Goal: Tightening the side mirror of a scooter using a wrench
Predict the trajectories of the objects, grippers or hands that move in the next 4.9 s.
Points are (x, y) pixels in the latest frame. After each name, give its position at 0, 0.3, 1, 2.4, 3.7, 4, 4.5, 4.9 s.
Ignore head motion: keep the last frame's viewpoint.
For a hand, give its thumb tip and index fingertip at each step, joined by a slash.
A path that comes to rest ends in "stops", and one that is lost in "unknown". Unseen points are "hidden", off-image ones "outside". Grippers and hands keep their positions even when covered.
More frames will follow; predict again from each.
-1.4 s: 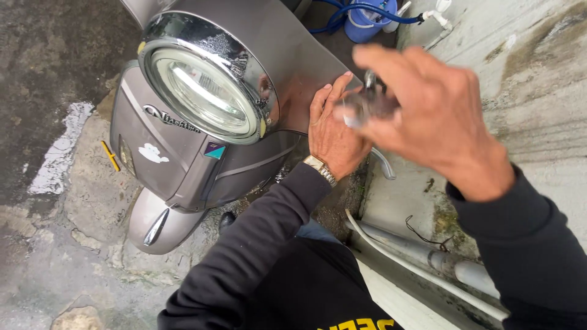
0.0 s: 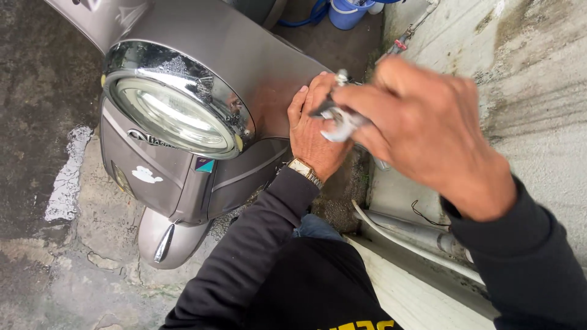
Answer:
round chrome side mirror with stem: (338, 103) (376, 73) (417, 126) (366, 153) hidden (398, 144) (387, 139) (401, 144)
silver open-ended wrench: (347, 125) (375, 135) (438, 157) (418, 145) (383, 98) (376, 90) (413, 111) (431, 123)
left hand: (349, 113)/(347, 86) (358, 105)/(350, 97) (357, 106)/(352, 98) (347, 102)/(347, 98) (415, 128)/(411, 114) (431, 146)/(412, 99) (398, 181)/(399, 100) (408, 189)/(401, 102)
right hand: (338, 116)/(343, 92) (372, 9)/(385, 20) (415, 154)/(426, 94) (356, 171)/(365, 133) (364, 110)/(354, 109) (361, 107)/(348, 105) (395, 139)/(392, 106) (393, 159)/(398, 118)

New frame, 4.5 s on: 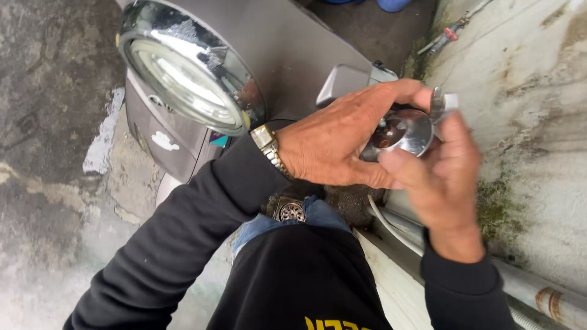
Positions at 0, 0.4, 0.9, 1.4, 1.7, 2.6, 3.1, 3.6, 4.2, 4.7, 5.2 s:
round chrome side mirror with stem: (402, 136) (416, 144) (464, 76) (471, 78) (466, 78) (460, 75) (458, 72) (460, 68) (460, 70) (464, 72) (448, 52)
silver open-ended wrench: (438, 106) (457, 123) (538, 65) (422, 139) (406, 141) (403, 114) (387, 111) (385, 109) (396, 109) (389, 120) (419, 106)
left hand: (404, 185)/(422, 91) (414, 195)/(424, 95) (397, 100)/(393, 87) (383, 101)/(377, 90) (381, 107)/(389, 86) (382, 106)/(382, 93) (397, 98)/(386, 94) (398, 97)/(389, 94) (400, 100)/(392, 98) (403, 100)/(393, 98) (402, 97)/(388, 94)
right hand: (410, 137)/(415, 99) (404, 159)/(419, 113) (506, 73)/(502, 67) (411, 131)/(408, 113) (395, 135)/(402, 121) (393, 112)/(386, 108) (388, 101)/(402, 124) (382, 116)/(389, 132) (395, 117)/(397, 114) (394, 131)/(389, 115) (388, 112)/(407, 86)

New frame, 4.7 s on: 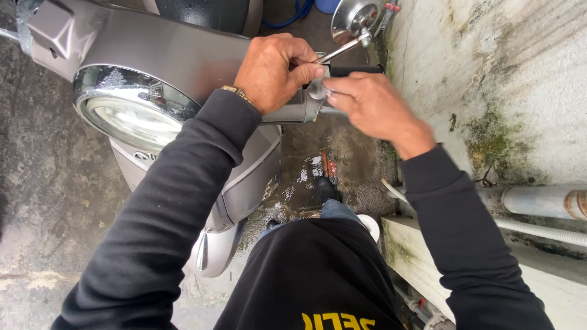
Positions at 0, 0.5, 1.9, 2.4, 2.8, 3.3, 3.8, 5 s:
round chrome side mirror with stem: (356, 23) (335, 14) (322, 15) (325, 13) (325, 10) (326, 9) (331, 19) (314, 7)
silver open-ended wrench: (325, 91) (342, 68) (342, 59) (348, 64) (349, 99) (360, 83) (359, 17) (315, 89)
left hand: (322, 68)/(312, 70) (320, 66)/(306, 68) (321, 62)/(305, 67) (320, 63)/(302, 67) (320, 62)/(303, 67) (321, 63)/(301, 66) (319, 66)/(303, 70) (320, 62)/(299, 67)
right hand: (332, 99)/(325, 87) (319, 84)/(326, 57) (348, 46)/(354, 42) (356, 52)/(362, 51) (336, 70)/(335, 58) (338, 59)/(356, 26) (324, 13)/(324, 15) (319, 92)/(308, 74)

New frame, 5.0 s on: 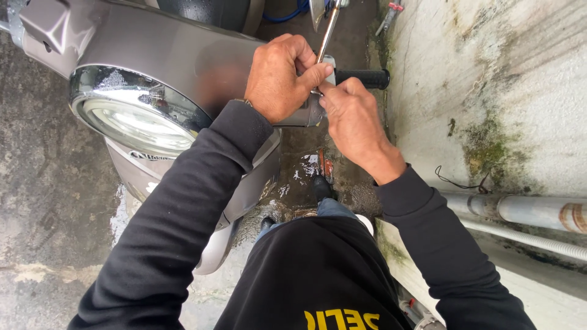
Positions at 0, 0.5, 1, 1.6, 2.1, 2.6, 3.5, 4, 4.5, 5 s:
round chrome side mirror with stem: (325, 11) (334, 5) (325, 8) (339, 11) (338, 9) (366, 18) (313, 97) (270, 93) (273, 71) (276, 53)
silver open-ended wrench: (320, 93) (335, 89) (318, 85) (323, 94) (344, 68) (384, 12) (355, 116) (315, 89) (238, 66) (358, 53)
left hand: (328, 67)/(306, 72) (324, 66)/(305, 72) (322, 68)/(305, 75) (325, 69)/(306, 76) (322, 69)/(309, 73) (324, 72)/(317, 72) (304, 93)/(318, 67) (309, 91)/(289, 44) (301, 89)/(296, 61) (310, 77)/(286, 52)
right hand: (324, 97)/(314, 78) (335, 94)/(333, 86) (321, 84)/(332, 83) (324, 100)/(322, 85) (347, 72)/(349, 58) (347, 30)/outside (328, 89)/(299, 106) (275, 67)/(282, 87) (243, 58)/(253, 55) (346, 58)/(352, 58)

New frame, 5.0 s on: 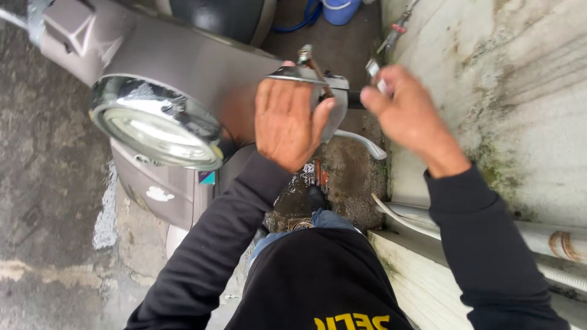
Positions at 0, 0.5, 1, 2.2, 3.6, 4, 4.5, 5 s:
round chrome side mirror with stem: (301, 73) (305, 74) (322, 111) (343, 120) (363, 122) (395, 99) (379, 47) (378, 39)
silver open-ended wrench: (378, 79) (347, 109) hidden hidden (427, 117) (447, 111) (415, 72) (349, 103)
left hand: (332, 99)/(311, 73) (319, 106)/(266, 57) (337, 112)/(307, 82) (362, 141)/(351, 97) (335, 121)/(350, 110) (319, 112)/(338, 88) (337, 99)/(337, 94) (342, 96)/(339, 95)
right hand: (366, 83)/(370, 82) (345, 115)/(341, 99) (336, 107)/(330, 100) (344, 124)/(338, 114) (444, 102)/(393, 80) (400, 114)/(411, 90) (389, 89)/(405, 69) (341, 114)/(332, 102)

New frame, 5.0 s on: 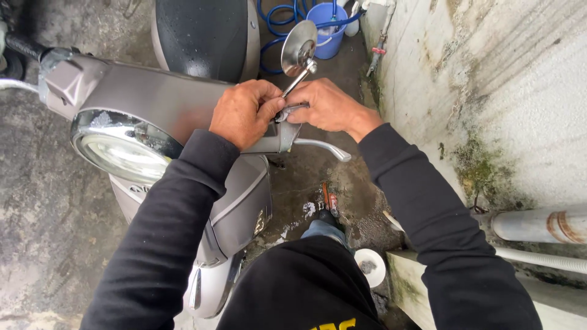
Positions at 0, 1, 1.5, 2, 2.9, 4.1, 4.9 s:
round chrome side mirror with stem: (300, 50) (292, 50) (277, 47) (296, 52) (291, 54) stops
silver open-ended wrench: (293, 109) (290, 109) (291, 134) (288, 108) (285, 111) (281, 115) (281, 115)
right hand: (288, 120)/(278, 110) (291, 111)/(287, 105) (292, 133)/(288, 128) (289, 107)/(283, 102) (289, 109)/(283, 108) (285, 114)/(282, 111) (283, 111)/(277, 107)

